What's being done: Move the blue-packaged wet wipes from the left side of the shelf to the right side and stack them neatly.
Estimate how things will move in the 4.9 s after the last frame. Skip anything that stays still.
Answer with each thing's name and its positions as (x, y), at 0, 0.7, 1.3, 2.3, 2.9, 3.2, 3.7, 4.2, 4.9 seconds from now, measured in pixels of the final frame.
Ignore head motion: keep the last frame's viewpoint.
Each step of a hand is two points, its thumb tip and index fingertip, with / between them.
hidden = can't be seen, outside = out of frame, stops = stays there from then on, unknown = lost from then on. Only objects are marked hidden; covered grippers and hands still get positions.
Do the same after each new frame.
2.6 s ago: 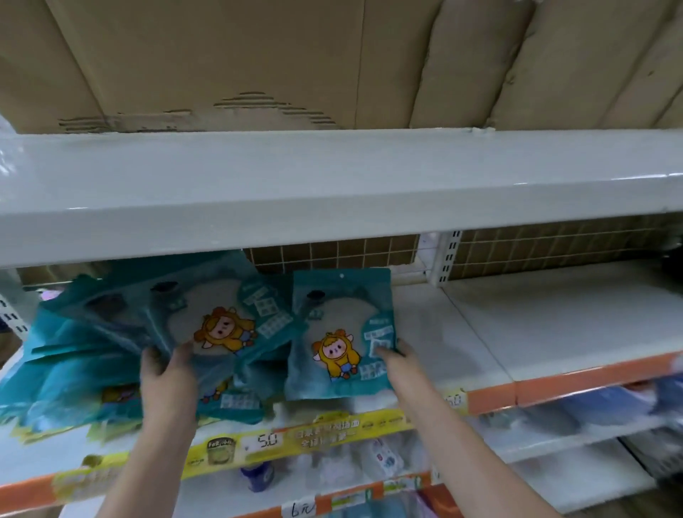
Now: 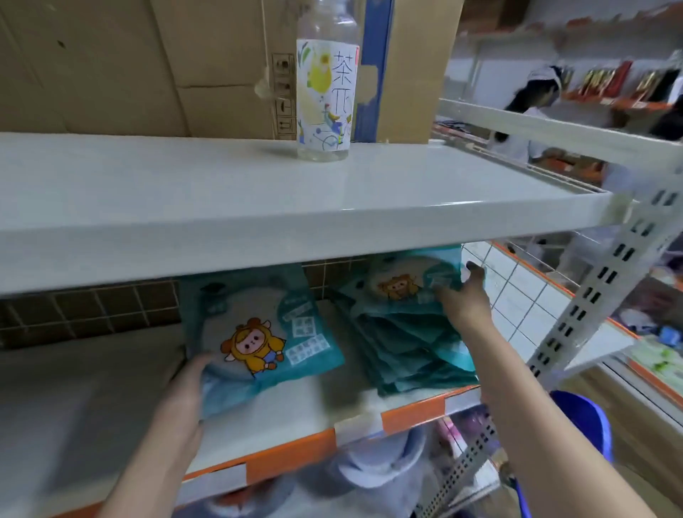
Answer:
teal wet wipes packet with cartoon: (256, 333) (422, 275) (416, 267) stops
left hand: (216, 352)/(225, 357) (401, 271)/(387, 268) (374, 279)/(367, 271) outside unknown
right hand: (440, 284)/(461, 266) (474, 307)/(473, 287) (471, 298)/(471, 280) (31, 458)/(14, 462) outside outside outside outside outside

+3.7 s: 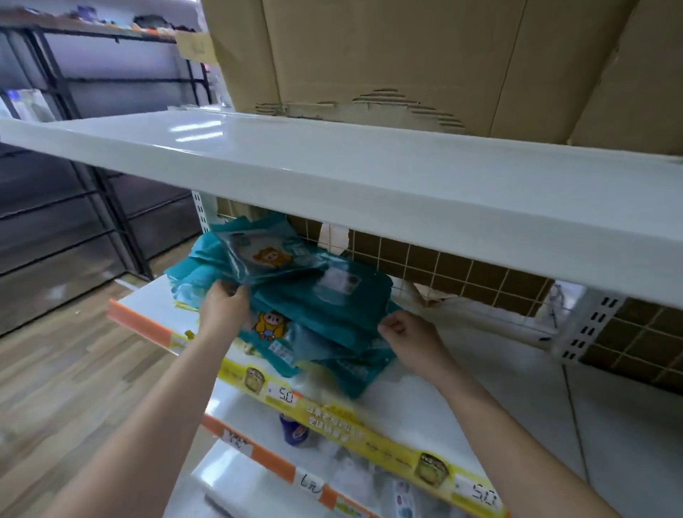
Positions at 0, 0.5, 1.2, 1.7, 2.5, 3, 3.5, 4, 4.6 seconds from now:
teal wet wipes packet with cartoon: (336, 294) (336, 289) (349, 295) (391, 335) (485, 426) outside outside outside hidden
teal wet wipes packet with cartoon: (265, 251) (269, 256) (266, 254) (275, 258) (376, 320) (534, 439) outside outside outside
left hand: (246, 281)/(241, 288) (253, 260)/(245, 270) (222, 253)/(220, 266) (238, 261)/(240, 256) (335, 320)/(341, 317) (498, 448)/(497, 452) outside outside outside
right hand: (378, 324)/(380, 327) (327, 317)/(343, 288) (380, 299)/(380, 296) (436, 337)/(437, 349) (544, 461)/(547, 454) outside outside outside unknown

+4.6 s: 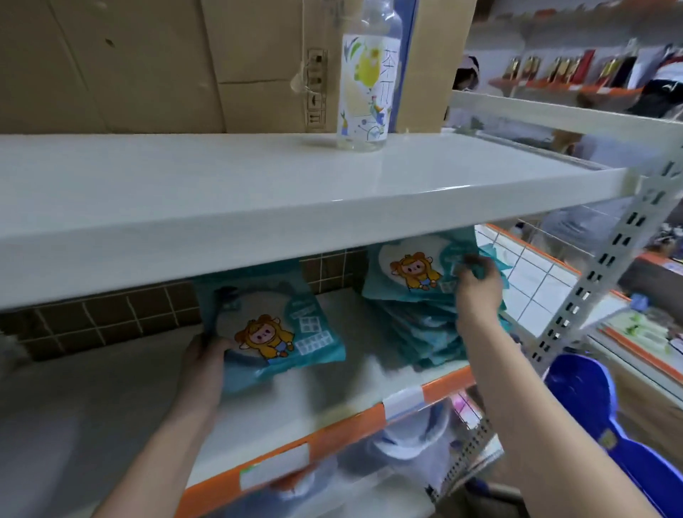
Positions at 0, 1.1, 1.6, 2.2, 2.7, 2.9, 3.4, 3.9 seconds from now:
teal wet wipes packet with cartoon: (267, 326) (446, 245) (452, 237) stops
left hand: (229, 338)/(233, 337) (448, 244)/(415, 247) (429, 248)/(430, 260) (257, 317)/(261, 320) outside outside unknown
right hand: (465, 268)/(466, 254) (505, 270)/(504, 249) (503, 261)/(497, 251) (367, 305)/(360, 301) (55, 452)/(52, 434) outside outside outside

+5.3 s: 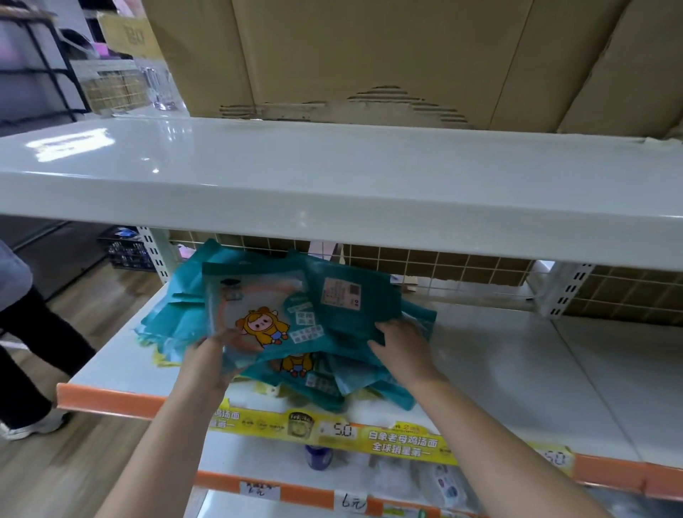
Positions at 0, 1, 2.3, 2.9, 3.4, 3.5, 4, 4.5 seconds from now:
teal wet wipes packet with cartoon: (265, 310) (258, 316) (599, 389) outside outside outside outside outside
teal wet wipes packet with cartoon: (350, 302) (374, 324) outside outside outside outside outside hidden
left hand: (241, 331)/(237, 330) (243, 347)/(228, 338) (569, 407)/(556, 407) outside outside outside outside outside
right hand: (368, 336)/(374, 328) (412, 363)/(396, 331) outside outside outside outside outside outside

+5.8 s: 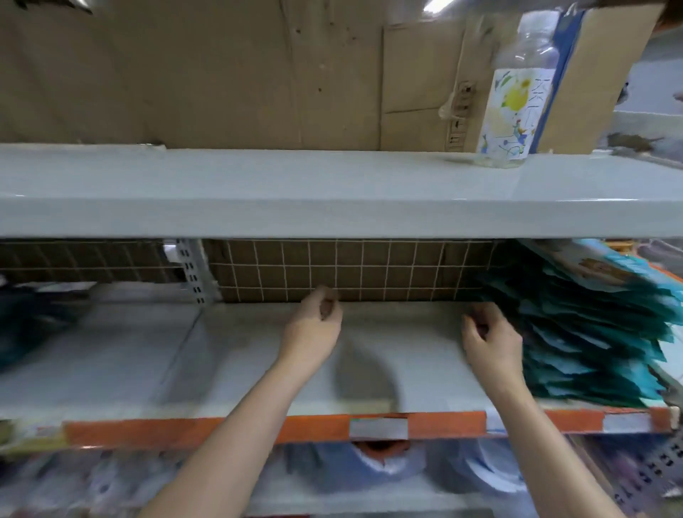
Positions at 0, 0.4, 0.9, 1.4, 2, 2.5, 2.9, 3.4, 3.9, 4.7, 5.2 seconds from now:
teal wet wipes packet with cartoon: outside outside outside outside outside outside outside outside outside (3, 370) (39, 376)
teal wet wipes packet with cartoon: hidden hidden hidden hidden hidden hidden hidden (21, 354) (22, 338) (35, 349) (14, 352)
left hand: (337, 299)/(340, 294) (55, 351)/(65, 346) outside outside outside outside outside outside outside outside outside
right hand: (468, 318)/(465, 312) (268, 340)/(264, 337) (99, 369)/(90, 370) (37, 353)/(26, 356) outside outside outside outside outside outside (20, 388)/(29, 381)

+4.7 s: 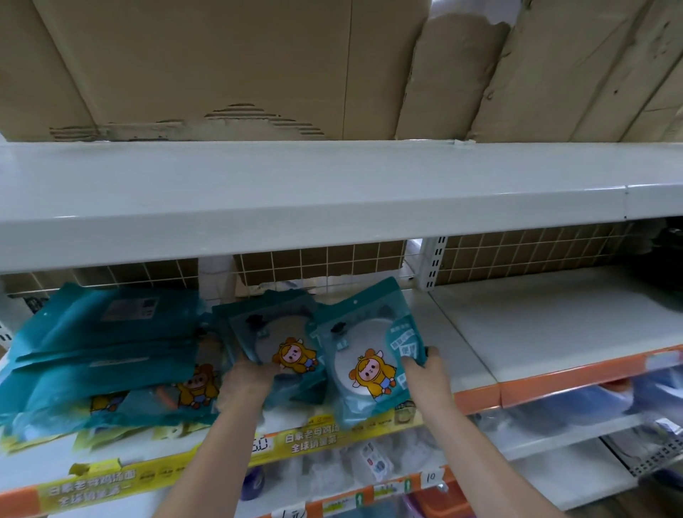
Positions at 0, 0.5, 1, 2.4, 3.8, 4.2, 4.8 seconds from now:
teal wet wipes packet with cartoon: (368, 352) (427, 351) (536, 350) (632, 308) hidden hidden hidden
teal wet wipes packet with cartoon: (275, 344) (299, 344) (372, 359) (535, 324) (582, 307) (582, 307) hidden
left hand: (285, 365)/(253, 373) (302, 343)/(296, 349) (415, 363)/(382, 358) (603, 316)/(595, 313) (547, 335)/(546, 331) (436, 403)/(441, 396) (321, 407)/(311, 404)
right hand: (405, 357)/(408, 353) (471, 354)/(469, 349) (586, 361)/(583, 357) (671, 312)/(680, 310) (632, 306)/(623, 301) (534, 344)/(526, 341) (429, 346)/(424, 346)

